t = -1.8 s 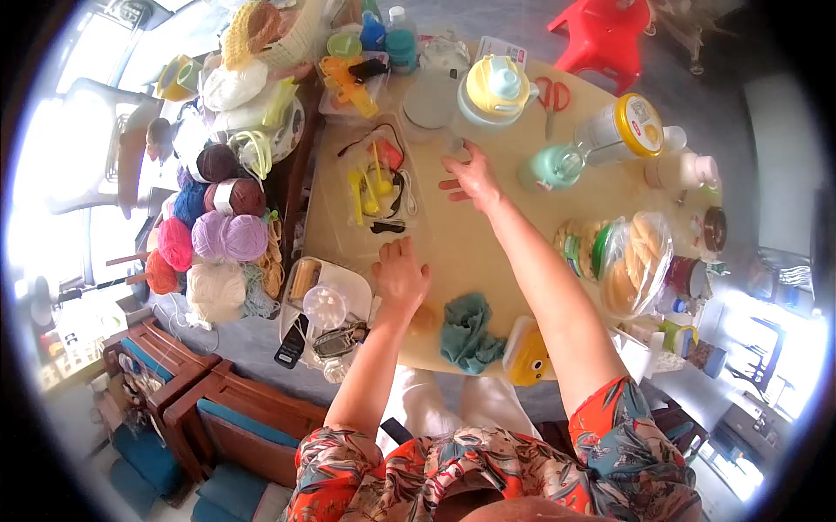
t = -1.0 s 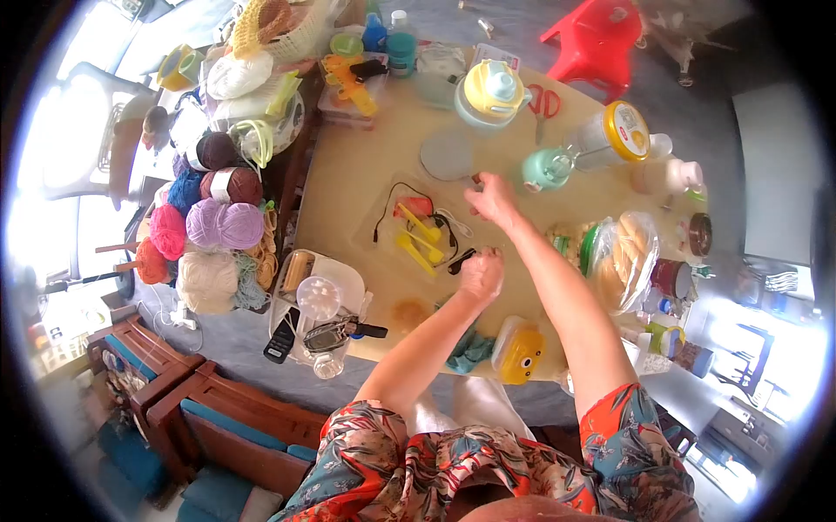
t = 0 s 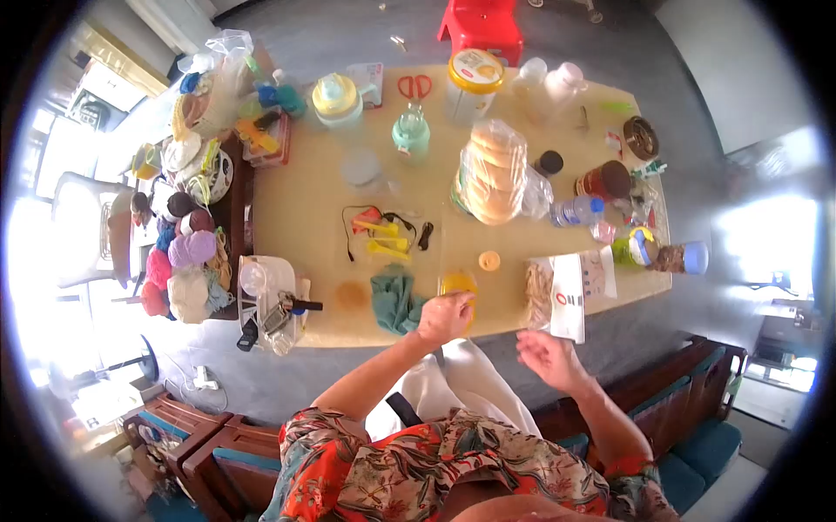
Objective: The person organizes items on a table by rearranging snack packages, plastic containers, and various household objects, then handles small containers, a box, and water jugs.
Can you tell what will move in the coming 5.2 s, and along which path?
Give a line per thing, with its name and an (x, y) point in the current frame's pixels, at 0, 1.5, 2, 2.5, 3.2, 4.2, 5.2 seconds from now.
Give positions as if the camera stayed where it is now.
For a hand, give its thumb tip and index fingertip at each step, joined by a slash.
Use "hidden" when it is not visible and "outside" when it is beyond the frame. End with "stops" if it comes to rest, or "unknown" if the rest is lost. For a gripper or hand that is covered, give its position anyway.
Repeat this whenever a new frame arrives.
red plastic child's chair: (481, 26) (481, 26) (481, 26) (481, 26) (481, 26) (481, 26) (502, 32)
left hand: (469, 307)/(471, 297) (726, 289)/(723, 287) (731, 220)/(728, 216) (716, 117)/(713, 115) (647, 42)/(643, 42) outside outside
right hand: (524, 355)/(524, 337) (700, 361)/(698, 366) (740, 252)/(739, 255) (733, 200)/(731, 203) (659, 23)/(656, 24) outside outside

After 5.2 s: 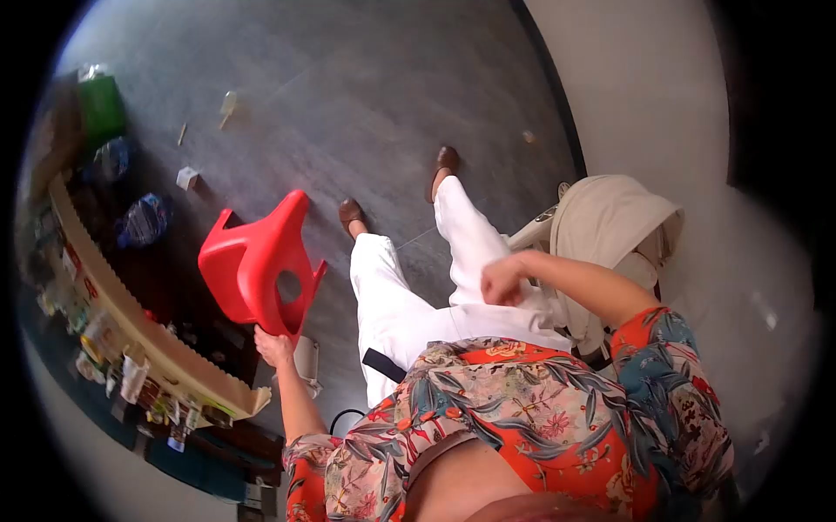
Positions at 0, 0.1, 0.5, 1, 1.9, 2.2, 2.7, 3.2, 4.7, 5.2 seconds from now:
round yellowish toothbrush holder base: (529, 136) (529, 136) (529, 136) (529, 136) (529, 136) (477, 109) (324, 133) (252, 117) hidden hidden
left hand: (279, 333)/(260, 321) (274, 299)/(248, 282) (409, 162)/(412, 141) (427, 150)/(430, 139) (412, 143)/(413, 135) (409, 135)/(411, 130) (320, 127)/(330, 127) (256, 118)/(266, 105) (182, 200)/(179, 202) (172, 184)/(176, 188)
right hand: (491, 303)/(496, 304) (477, 254)/(476, 258) (507, 155)/(507, 152) (533, 156)/(549, 158) (511, 115)/(530, 116) (475, 109)/(485, 103) (330, 134)/(329, 127) (244, 96)/(246, 92) (173, 105)/(174, 104) (176, 133)/(176, 134)

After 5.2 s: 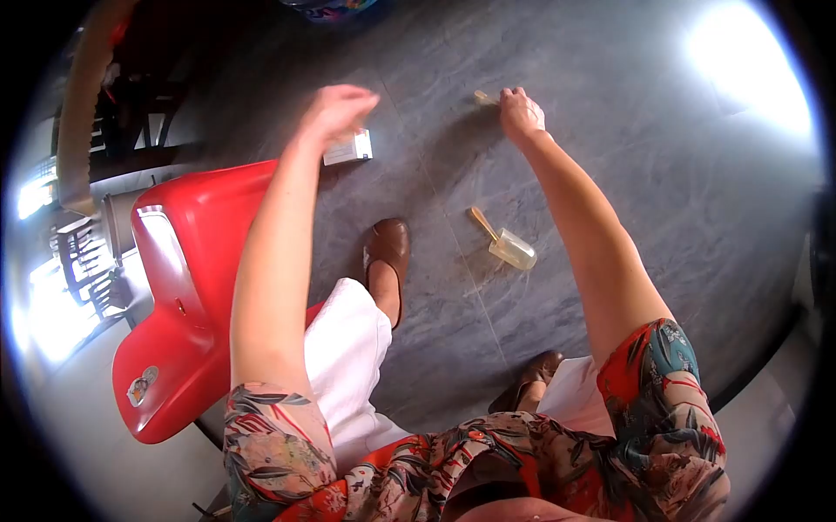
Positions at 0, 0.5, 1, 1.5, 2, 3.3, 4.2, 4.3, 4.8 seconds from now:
round yellowish toothbrush holder base: hidden (538, 166) (579, 183) (586, 182) (576, 170) (611, 186) (604, 203) (609, 203) (611, 211)
small yellowish baby toothbrush: (494, 100) (646, 142) (640, 176) (642, 172) (643, 183) (642, 186) (633, 188) (634, 187) (618, 194)
small yellowish baby toothbrush: (485, 223) (485, 223) (485, 223) (485, 223) (485, 223) (485, 223) (548, 148) (576, 154) (603, 214)
left hand: (377, 104)/(369, 100) (523, 126)/(555, 130) (569, 136)/(597, 160) (592, 134)/(599, 158) (564, 104)/(599, 133) (555, 135)/(554, 149) (547, 153)/(546, 152) (570, 162)/(571, 152) (589, 200)/(591, 190)
right hand: (507, 106)/(505, 100) (634, 148)/(624, 138) (637, 178)/(626, 171) (638, 175)/(627, 168) (638, 187)/(627, 177) (593, 204)/(612, 166) (594, 224)/(606, 184) (598, 224)/(611, 184) (601, 232)/(613, 186)

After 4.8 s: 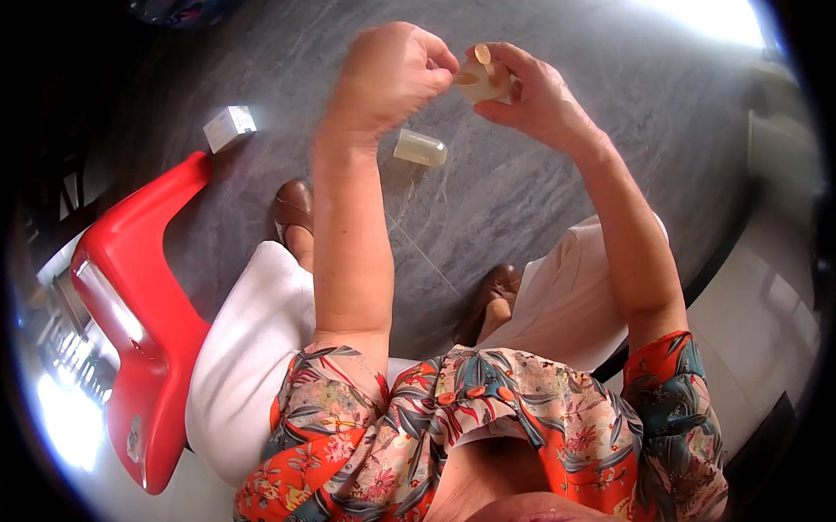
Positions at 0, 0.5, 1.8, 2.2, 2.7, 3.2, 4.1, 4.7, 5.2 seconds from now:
round yellowish toothbrush holder base: (485, 82) (485, 91) (458, 62) (373, 58) (354, 59) (432, 83) (479, 57) (496, 54) (489, 52)
small yellowish baby toothbrush: (487, 63) (473, 63) (470, 21) (375, 32) (351, 24) (469, 51) (515, 68) (525, 67) (509, 65)
small yellowish baby toothbrush: (462, 78) (464, 81) (444, 18) (340, 38) (312, 35) (450, 38) (525, 45) (540, 44) (527, 41)
translucent dome-shaped holder cover: (421, 147) (421, 147) (421, 147) (421, 147) (393, 53) (527, 26) (555, 42) (582, 40) (572, 35)
left hand: (446, 72)/(448, 64) (470, 80)/(476, 56) (459, 54)/(460, 41) (364, 53)/(363, 31) (361, 63)/(359, 32) (453, 84)/(457, 54) (501, 35)/(489, 31) (487, 16)/(497, 39) (485, 11)/(485, 32)
right hand: (480, 105)/(477, 55) (473, 117)/(469, 65) (443, 79)/(448, 37) (416, 146)/(419, 91) (427, 74)/(436, 39) (544, 52)/(537, 11) (536, 78)/(530, 30) (530, 75)/(535, 36) (530, 53)/(520, 53)

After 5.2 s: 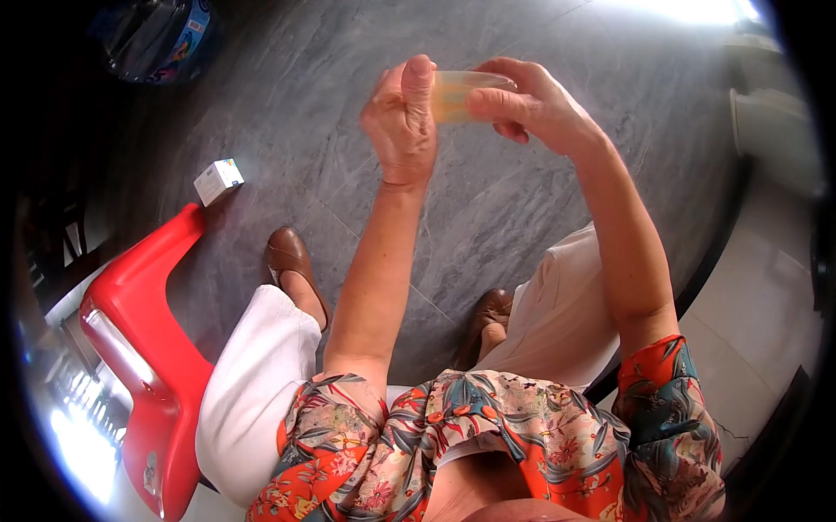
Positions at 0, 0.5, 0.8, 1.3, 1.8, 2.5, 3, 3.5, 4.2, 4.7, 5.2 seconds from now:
round yellowish toothbrush holder base: (436, 98) (414, 88) (413, 87) (407, 91) (409, 96) (404, 95) (418, 91) (432, 73) (432, 88) (422, 86) (435, 85)
small yellowish baby toothbrush: (457, 108) (453, 97) (454, 97) (449, 98) (448, 104) (442, 100) (460, 107) (477, 91) (473, 94) (465, 86) (474, 72)
small yellowish baby toothbrush: (460, 90) (453, 79) (453, 81) (449, 81) (447, 89) (442, 85) (461, 91) (478, 77) (472, 80) (461, 73) (468, 60)
translucent dome-shaped holder cover: (474, 97) (458, 86) (458, 87) (452, 88) (446, 97) (432, 100) (459, 104) (476, 83) (466, 85) (469, 74) (484, 60)
left hand: (422, 61)/(433, 76) (387, 51)/(418, 75) (384, 48)/(415, 73) (386, 52)/(413, 75) (391, 55)/(411, 77) (387, 53)/(410, 74) (407, 46)/(424, 71) (422, 62)/(434, 51) (435, 78)/(445, 59) (409, 69)/(425, 58) (437, 99)/(434, 54)
right hand: (473, 95)/(472, 89) (480, 98)/(479, 60) (493, 73)/(484, 80) (496, 83)/(481, 66) (481, 66)/(470, 88) (476, 85)/(471, 77) (498, 67)/(469, 100) (525, 66)/(487, 77) (518, 63)/(482, 70) (519, 43)/(487, 70) (506, 54)/(486, 50)

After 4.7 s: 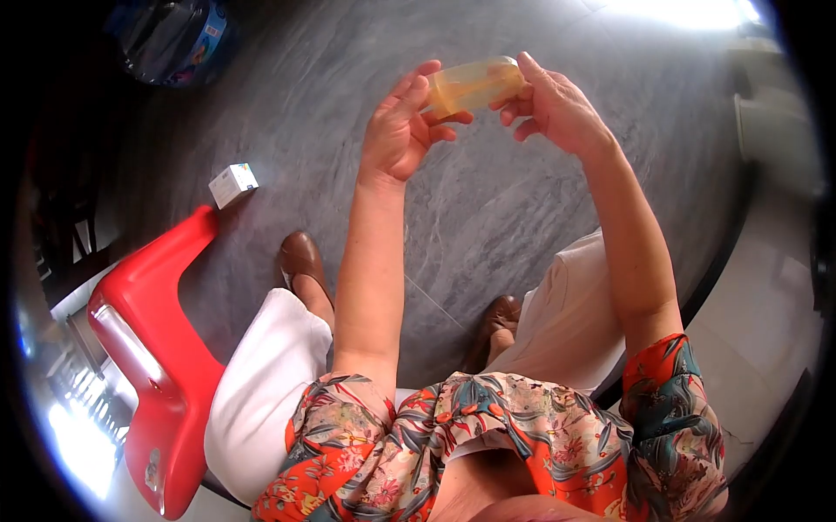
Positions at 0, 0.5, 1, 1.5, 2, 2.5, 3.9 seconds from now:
round yellowish toothbrush holder base: (435, 95) (447, 94) (445, 111) (431, 122) (435, 122) (445, 123) (207, 377)
small yellowish baby toothbrush: (475, 95) (484, 82) (477, 103) (463, 112) (468, 111) (481, 113) (268, 392)
small yellowish baby toothbrush: (472, 82) (478, 70) (472, 90) (456, 100) (462, 98) (475, 101) (235, 317)
translucent dome-shaped holder cover: (479, 84) (489, 71) (479, 93) (465, 100) (472, 99) (485, 102) (262, 348)
small white cardboard box: (234, 185) (234, 185) (234, 185) (245, 121) (314, 82) (349, 54) (138, 238)
left hand: (423, 79)/(438, 68) (450, 107)/(446, 64) (281, 119)/(254, 110) (218, 136)/(242, 115) (285, 91)/(319, 68) (315, 63)/(357, 48) (113, 250)/(143, 241)
right hand: (525, 54)/(496, 80) (514, 64)/(494, 60) (489, 79)/(486, 64) (473, 87)/(468, 71) (480, 84)/(478, 70) (494, 88)/(496, 74) (126, 251)/(361, 174)

